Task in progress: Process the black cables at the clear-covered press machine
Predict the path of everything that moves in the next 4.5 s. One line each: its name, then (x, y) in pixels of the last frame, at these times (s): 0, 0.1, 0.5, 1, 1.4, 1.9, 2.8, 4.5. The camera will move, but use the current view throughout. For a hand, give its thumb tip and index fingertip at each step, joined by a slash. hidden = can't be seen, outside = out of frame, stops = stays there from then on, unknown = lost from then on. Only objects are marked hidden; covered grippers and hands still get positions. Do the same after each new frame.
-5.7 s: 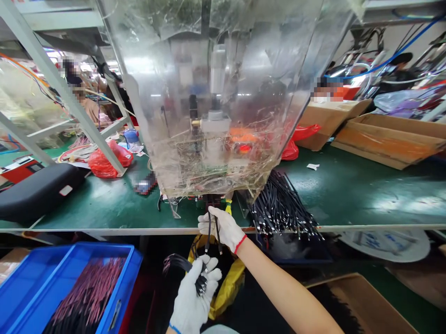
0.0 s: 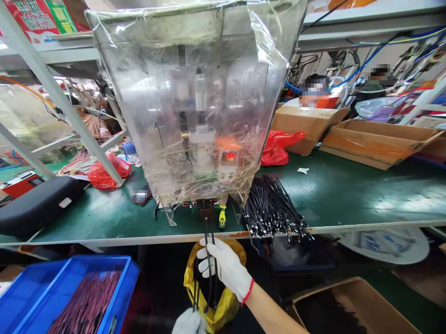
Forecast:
pair of black cables: hidden hidden (194, 259) (191, 262) (192, 265) (196, 268) (206, 279) (165, 263)
pair of black cables: (211, 260) (209, 255) (205, 244) (204, 233) (202, 232) (205, 228) stops
right hand: (210, 242)/(205, 242) (206, 240)/(202, 240) (203, 220)/(199, 228) (203, 213)/(201, 222) (203, 212)/(201, 220) (208, 229)/(203, 243) (219, 246)/(217, 252) (226, 245)/(225, 253)

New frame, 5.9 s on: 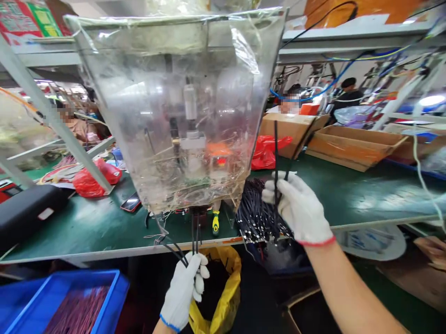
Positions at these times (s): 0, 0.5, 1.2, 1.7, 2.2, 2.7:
pair of black cables: (178, 254) (176, 266) (171, 284) (166, 288) (169, 292) (175, 296)
pair of black cables: (195, 235) hidden hidden hidden (186, 278) (201, 287)
pair of black cables: (282, 167) (202, 264) (201, 247) (200, 243) stops
right hand: (275, 182)/(274, 176) (198, 252)/(199, 250) (195, 222)/(194, 234) (195, 221)/(193, 232) (204, 250)/(199, 269) (212, 256)/(211, 263)

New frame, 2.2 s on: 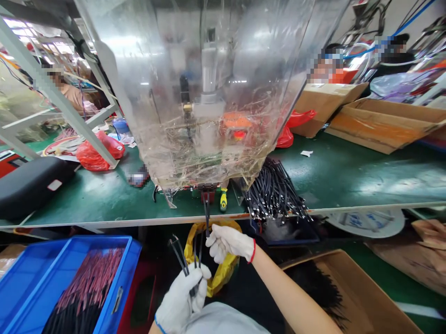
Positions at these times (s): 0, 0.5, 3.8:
pair of black cables: (180, 258) (185, 260) (173, 227)
pair of black cables: (198, 249) (208, 255) hidden
left hand: (200, 270)/(203, 268) (203, 275)/(205, 281) (190, 225)/(192, 220)
right hand: (212, 224)/(207, 240) (219, 228)/(217, 234) (259, 213)/(255, 218)

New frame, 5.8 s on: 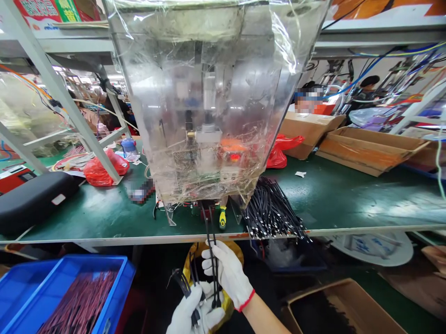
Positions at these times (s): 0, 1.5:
pair of black cables: (213, 260) (205, 233)
left hand: (202, 284)/(208, 285) (189, 278)/(193, 277)
right hand: (212, 245)/(209, 243) (203, 209)/(202, 219)

